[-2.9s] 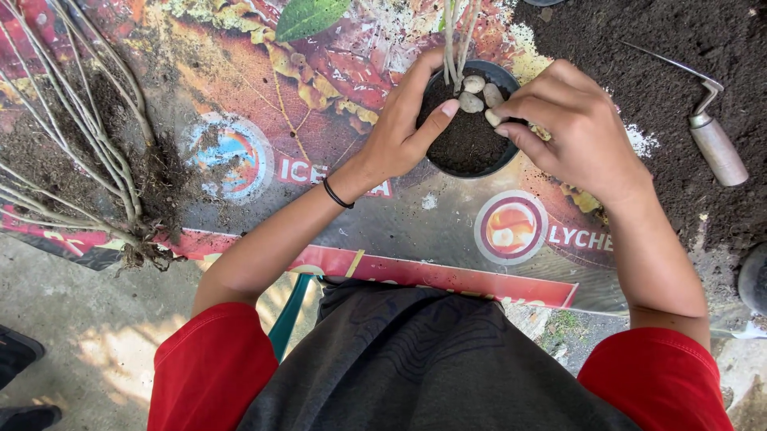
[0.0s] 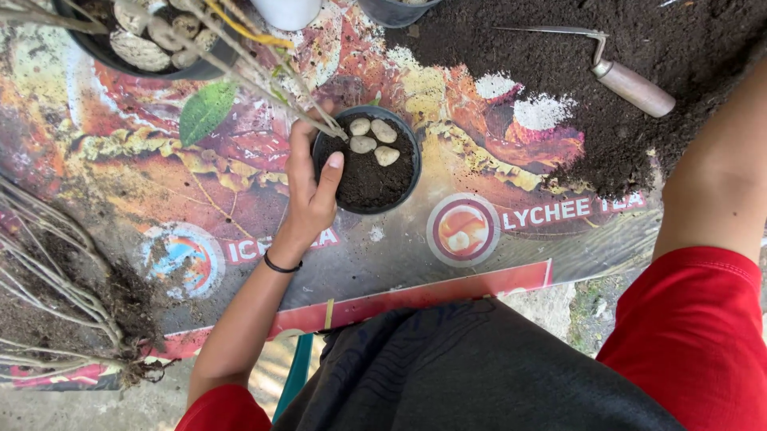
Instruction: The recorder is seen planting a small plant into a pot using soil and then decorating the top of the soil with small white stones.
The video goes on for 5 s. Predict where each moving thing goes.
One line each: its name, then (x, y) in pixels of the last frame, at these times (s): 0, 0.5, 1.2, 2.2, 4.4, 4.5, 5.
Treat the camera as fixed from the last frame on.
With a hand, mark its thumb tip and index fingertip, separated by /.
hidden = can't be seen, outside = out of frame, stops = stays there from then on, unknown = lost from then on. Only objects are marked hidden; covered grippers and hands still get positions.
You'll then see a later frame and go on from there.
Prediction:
pale oval pebble: hidden (500, 48) (416, 146) (416, 160) (409, 155) stops
left hand: (338, 155)/(326, 117) (349, 144)/(337, 105) (355, 143)/(337, 101) (355, 147)/(322, 101) (403, 189)/(388, 142) stops

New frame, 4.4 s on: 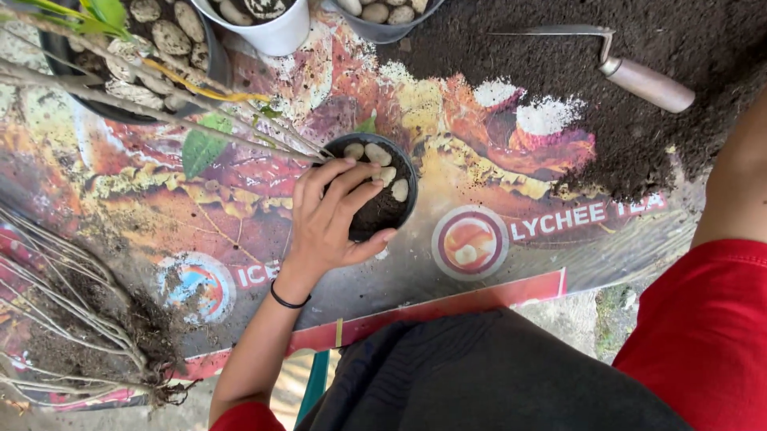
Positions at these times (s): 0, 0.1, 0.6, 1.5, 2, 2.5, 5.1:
round whitish pebble: hidden hidden hidden (369, 199) (389, 209) (387, 210) (386, 221)
left hand: (397, 228)/(375, 185) (397, 228)/(376, 186) (396, 227)/(374, 184) (385, 243)/(356, 195) (395, 252)/(372, 205) (407, 237)/(386, 218) (400, 242)/(375, 223)

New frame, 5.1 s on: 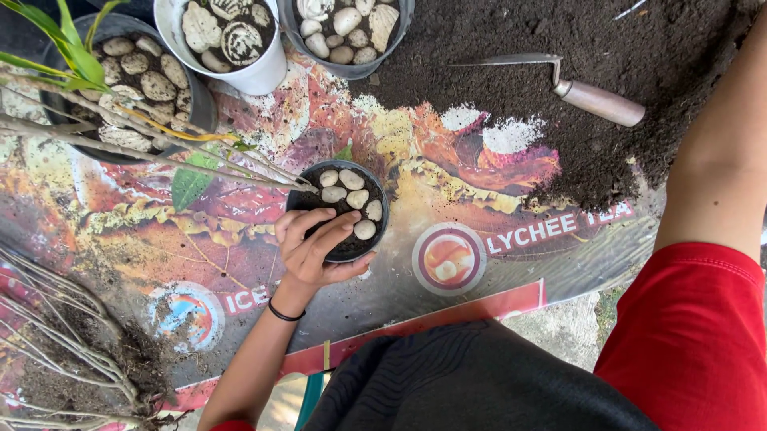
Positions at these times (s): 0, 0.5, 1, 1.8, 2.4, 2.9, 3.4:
speckled cream shell-like stone: hidden hidden (488, 33) (336, 208) (344, 205) (339, 202) (334, 201)
left hand: (374, 245)/(346, 227) (370, 244)/(339, 226) (317, 257)/(283, 211) (345, 239)/(315, 202) (348, 237)/(323, 206) (359, 236)/(333, 213) (358, 229)/(334, 211)

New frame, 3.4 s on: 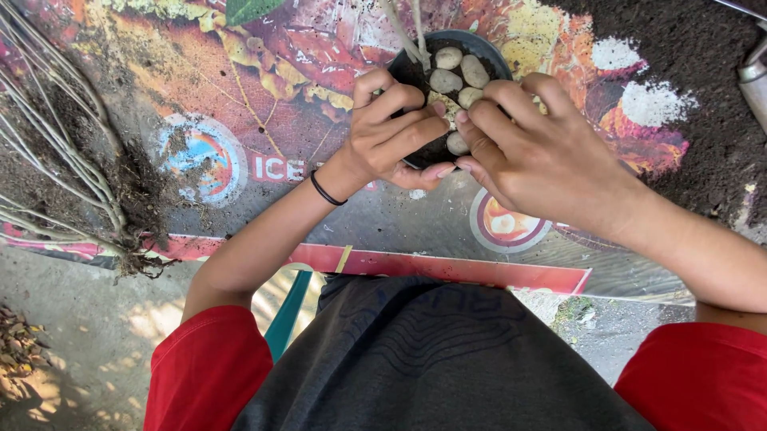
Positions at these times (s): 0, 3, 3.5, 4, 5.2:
speckled cream shell-like stone: (446, 110) (452, 147) (452, 147) (452, 147) hidden
left hand: (455, 157)/(442, 123) (425, 191)/(412, 147) (417, 191)/(402, 143) (363, 145)/(371, 100) (358, 131)/(369, 84)

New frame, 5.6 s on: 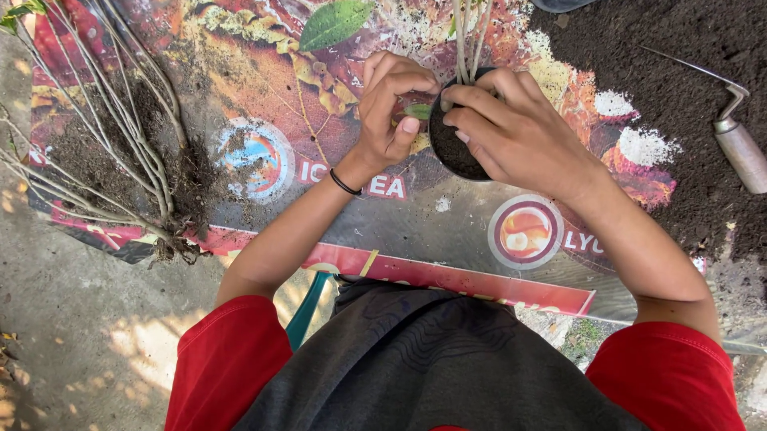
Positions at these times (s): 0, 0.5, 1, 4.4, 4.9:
left hand: (417, 119)/(426, 86) (422, 128)/(433, 95) (436, 147)/(436, 106) (444, 168)/(430, 145) (446, 164)/(431, 142)
right hand: (468, 144)/(453, 122) (482, 156)/(470, 135) (456, 160)/(465, 143) unknown

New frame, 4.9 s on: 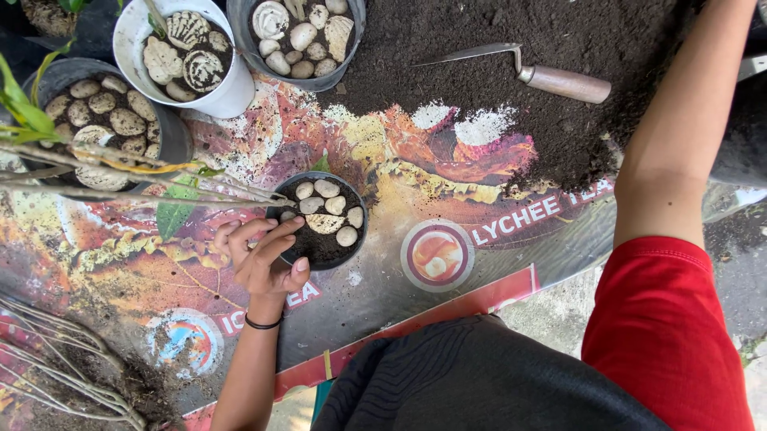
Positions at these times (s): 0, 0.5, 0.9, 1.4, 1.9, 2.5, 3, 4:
elongated beige pebble: hidden (450, 44) (304, 184) (304, 184) (293, 179) (299, 204) (267, 238) (270, 240)
left hand: (305, 249)/(285, 241) (284, 237)/(281, 229) (255, 225)/(248, 222) (259, 219)/(257, 221) (257, 219)/(254, 219) (258, 221)/(255, 222) (269, 233)/(263, 225) (266, 249)/(268, 224)

